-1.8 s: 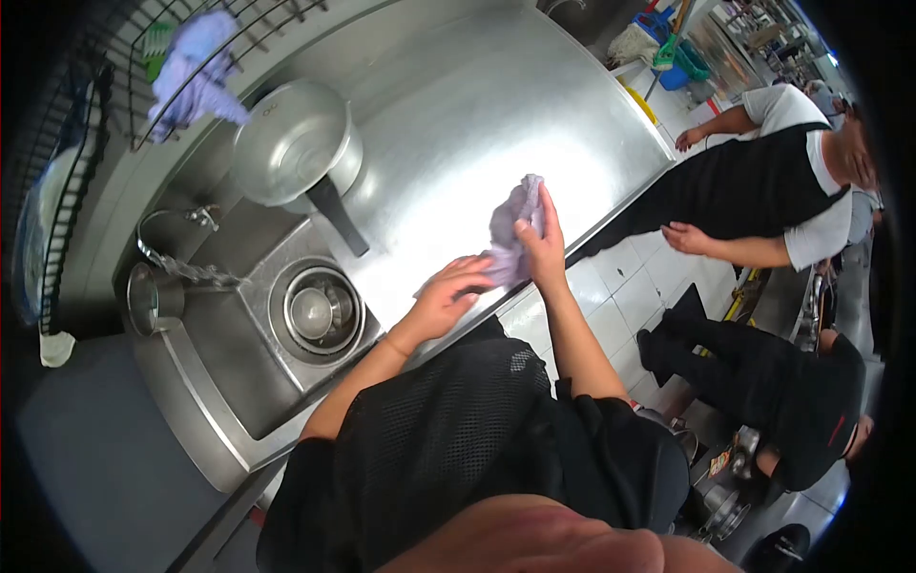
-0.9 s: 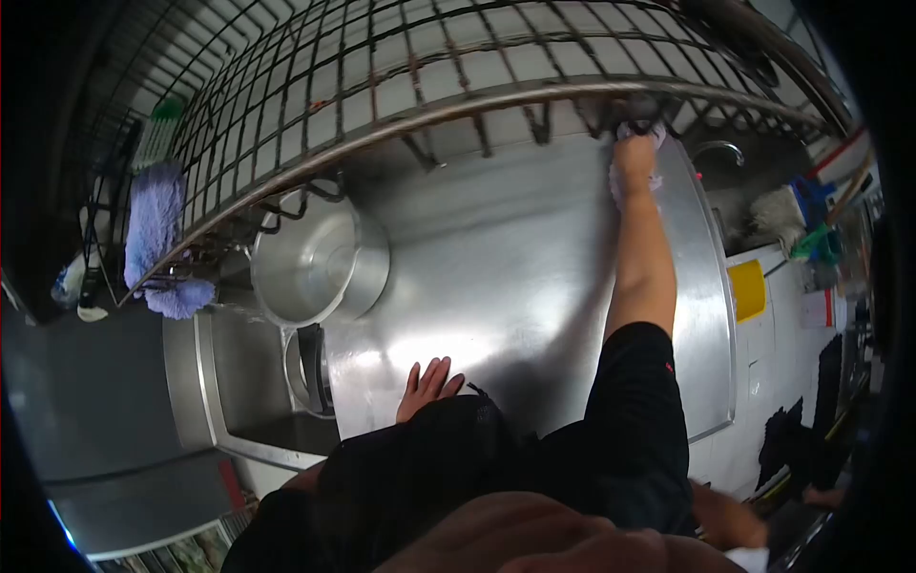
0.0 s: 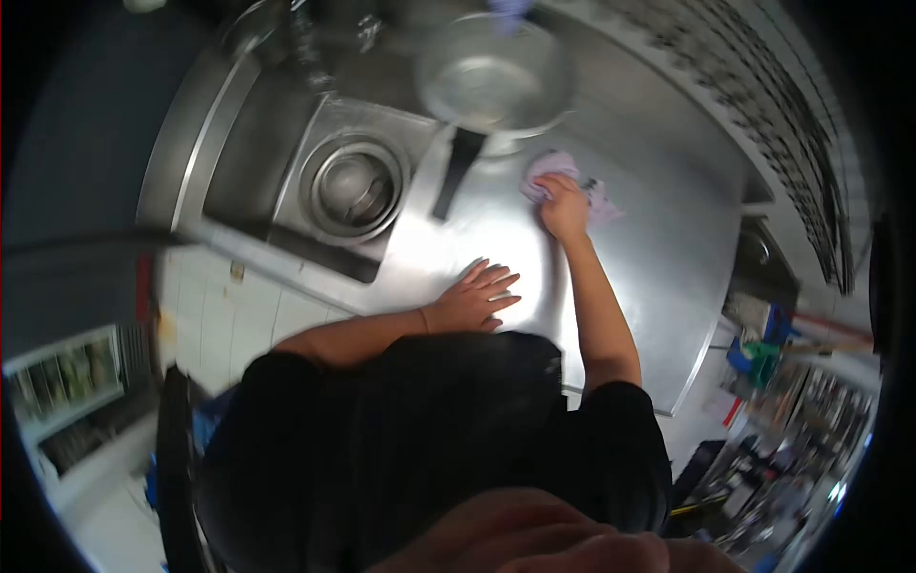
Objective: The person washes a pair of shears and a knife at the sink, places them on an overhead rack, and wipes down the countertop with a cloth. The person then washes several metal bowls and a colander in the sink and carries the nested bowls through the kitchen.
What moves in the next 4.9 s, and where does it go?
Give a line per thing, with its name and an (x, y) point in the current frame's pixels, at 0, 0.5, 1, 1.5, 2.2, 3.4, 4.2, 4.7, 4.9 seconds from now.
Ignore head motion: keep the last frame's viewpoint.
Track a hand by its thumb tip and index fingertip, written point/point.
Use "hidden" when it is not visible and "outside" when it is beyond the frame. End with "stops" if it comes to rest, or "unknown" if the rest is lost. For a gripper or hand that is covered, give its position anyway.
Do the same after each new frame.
lilac wiping cloth: (561, 182) (368, 284) (247, 188) (329, 84) (358, 59) (273, 117) (292, 125) (276, 153) (286, 144)
left hand: (494, 307)/(511, 282) (315, 266)/(322, 241) (189, 198)/(180, 185) (298, 112)/(297, 86) (338, 52)/(344, 42) (234, 101)/(268, 83) (270, 124)/(271, 116) (260, 155)/(264, 121) (276, 141)/(284, 114)
right hand: (548, 194)/(536, 179) (341, 305)/(326, 287) (248, 172)/(237, 163) (302, 54)/(313, 53) (353, 39)/(352, 23) (243, 137)/(246, 112) (266, 157)/(275, 140) (250, 178)/(256, 161) (255, 178)/(274, 155)

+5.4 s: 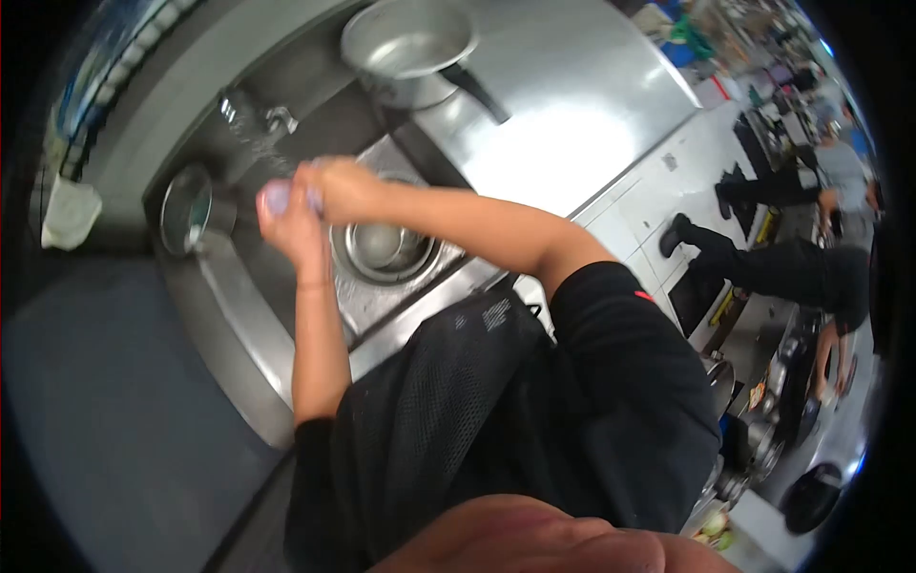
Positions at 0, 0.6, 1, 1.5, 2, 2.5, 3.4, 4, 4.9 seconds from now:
lilac wiping cloth: (283, 196) (336, 248) (390, 248) hidden outside stops
green scouring sponge: (197, 215) (197, 215) (197, 215) (197, 215) (197, 215) (250, 213) (399, 218) (369, 233) (368, 220)
small steel bowl: (376, 244) (376, 244) (376, 241) (375, 238) (378, 236) (379, 236) (359, 252) (353, 233) (365, 224)
left hand: (297, 172)/(289, 180) (334, 225)/(330, 223) (364, 231)/(363, 215) (376, 261)/(377, 257) (336, 260)/(338, 259) (330, 277)/(334, 273) (347, 233)/(335, 234) (330, 236)/(317, 205) (349, 221)/(359, 217)
right hand: (315, 202)/(305, 181) (344, 272)/(347, 269) (399, 259)/(396, 260) unknown

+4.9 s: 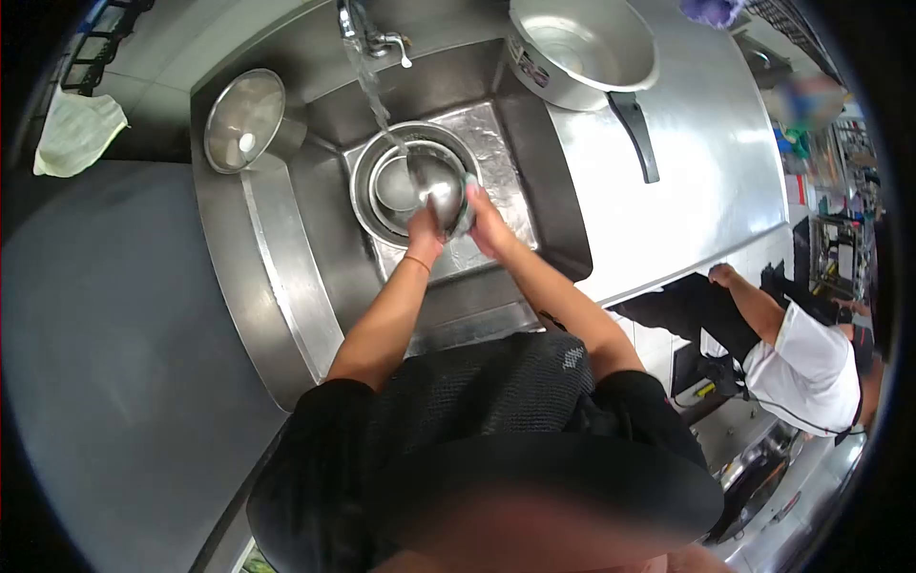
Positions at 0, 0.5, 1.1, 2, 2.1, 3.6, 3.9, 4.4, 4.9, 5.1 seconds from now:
green scouring sponge: (465, 209) (522, 198) (525, 246) (394, 214) (412, 195) (562, 244) (483, 218) (381, 212) (455, 148) (431, 225)
steel colander: (412, 185) (412, 185) (412, 185) (412, 185) (412, 185) (408, 177) (415, 188) (349, 220) (386, 212) (415, 188)
small steel bowl: (435, 186) (489, 204) (484, 230) (496, 219) (496, 219) (496, 219) hidden hidden hidden hidden
second small steel bowl: (399, 183) (409, 181) (395, 189) (414, 194) (411, 219) (502, 225) stops
left hand: (434, 193)/(445, 191) (406, 182)/(393, 159) (378, 182)/(363, 176) (390, 216)/(373, 191) (385, 222)/(374, 202) (413, 226)/(410, 222) (359, 203)/(359, 202) (322, 236)/(310, 239) (351, 237)/(335, 217) (402, 230)/(405, 214)
right hand: (464, 182)/(456, 178) (522, 219)/(532, 194) (521, 266)/(529, 231) (408, 218)/(393, 205) (408, 208)/(411, 198) (550, 249)/(558, 239) (485, 220)/(480, 202) (389, 211)/(381, 200) (455, 160)/(438, 140) (437, 207)/(430, 193)

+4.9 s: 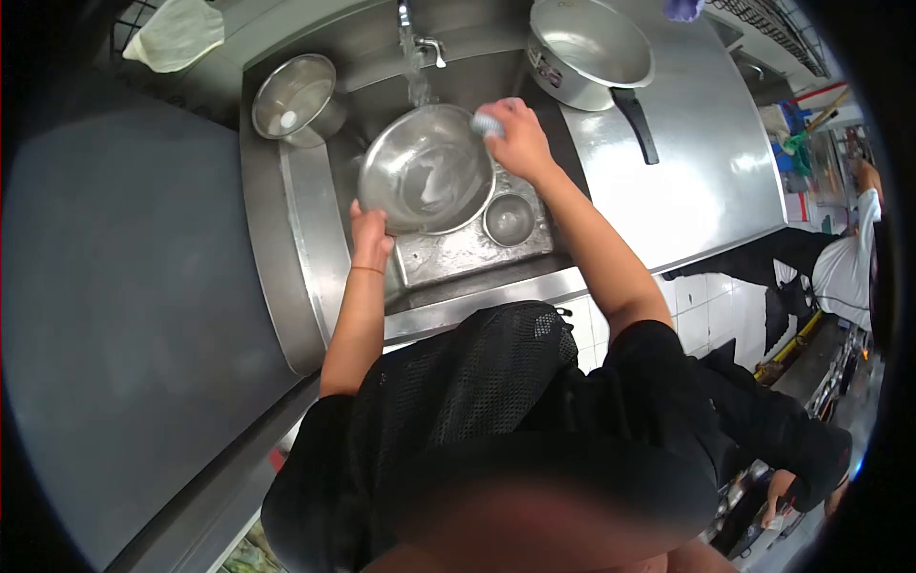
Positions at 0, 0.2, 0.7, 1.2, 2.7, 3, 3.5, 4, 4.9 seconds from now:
green scouring sponge: (487, 125) (460, 185) (480, 224) (545, 235) hidden (439, 246) (485, 144) (477, 160) (303, 87)
large steel mixing bowl: (455, 208) (455, 208) (455, 208) (455, 208) (423, 179) (435, 187) (463, 180) (421, 172) (433, 103)
steel colander: (425, 169) (448, 158) (470, 159) (430, 202) stops
left hand: (383, 206)/(368, 188) (428, 210)/(432, 197) (441, 187)/(448, 191) (421, 218)/(413, 214) (358, 187)/(349, 187) (373, 196)/(361, 199) (428, 240)/(440, 237) (393, 225)/(392, 225) (374, 95)/(363, 101)
right hand: (485, 138)/(471, 120) (469, 173)/(464, 160) (496, 190)/(482, 189) (582, 212)/(567, 208) (439, 181)/(430, 172) (437, 220)/(419, 212) (500, 135)/(490, 128) (463, 135)/(452, 135) (411, 67)/(401, 45)

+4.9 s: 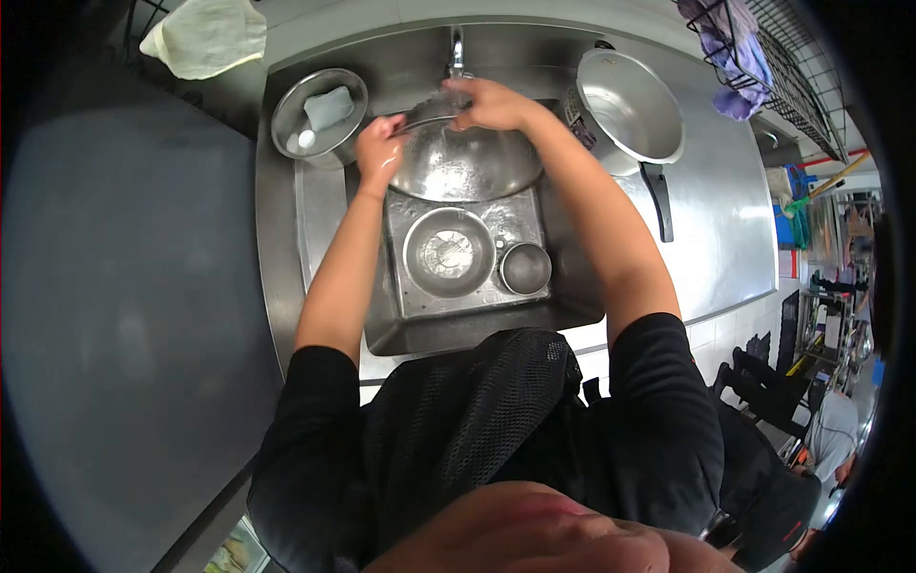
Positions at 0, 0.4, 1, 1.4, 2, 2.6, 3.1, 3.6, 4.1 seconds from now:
large steel mixing bowl: (464, 150) (431, 164) (513, 174) (458, 143) (692, 269) (669, 357) hidden hidden hidden
steel colander: (448, 252) (448, 252) (448, 252) (448, 252) (487, 218) (522, 234) (533, 189) (527, 168) (448, 144)
left hand: (405, 131)/(393, 136) (371, 185)/(363, 204) (457, 123)/(440, 118) (430, 265)/(425, 270) (414, 213)/(421, 209) (437, 202)/(447, 207) (442, 198)/(434, 178) (415, 118)/(411, 109) (403, 186)/(395, 177)
right hand: (451, 112)/(443, 85) (431, 114)/(418, 86) (578, 198)/(579, 163) (531, 159)/(510, 118) (710, 329)/(729, 315) (645, 385)/(645, 384) (610, 260)/(609, 252) (686, 381)/(688, 374) (478, 149)/(480, 142)

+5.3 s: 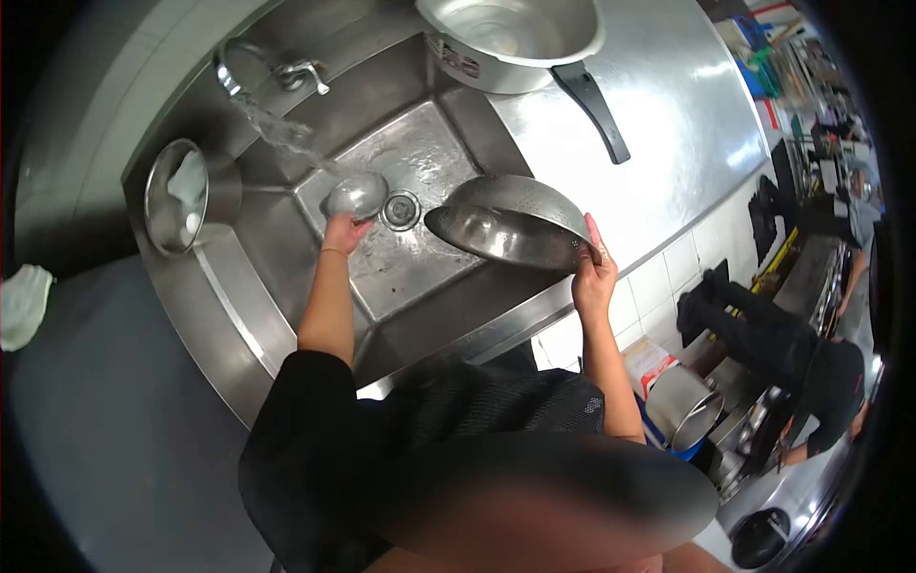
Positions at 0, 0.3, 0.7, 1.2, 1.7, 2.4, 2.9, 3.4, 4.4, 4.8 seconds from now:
steel colander: (511, 222) (505, 222) (498, 215) (490, 177) (476, 220) (515, 229) (469, 201) (504, 231) (465, 151) (439, 125)
small steel bowl: hidden (351, 233) (351, 233) (351, 233) (350, 233) (334, 202) (459, 242) (479, 255) hidden hidden
second small steel bowl: (355, 196) (332, 182) (306, 175) (358, 228) (434, 241) (485, 256) (464, 246) (475, 243) hidden hidden
left hand: (353, 209)/(359, 204) (327, 191)/(328, 182) (314, 170)/(310, 156) (348, 213)/(358, 202) (343, 225)/(323, 220) (307, 193)/(317, 183) (436, 210)/(414, 184) (343, 62)/(345, 61) (480, 200)/(475, 196) (516, 164)/(507, 164)
right hand: (581, 249)/(583, 217) (582, 248)/(580, 209) (570, 237)/(572, 206) (552, 228)/(558, 178) (528, 259)/(528, 230) (566, 286)/(568, 257) (524, 265)/(540, 212) (556, 296)/(565, 262) (629, 371)/(644, 313) (650, 410)/(656, 403)

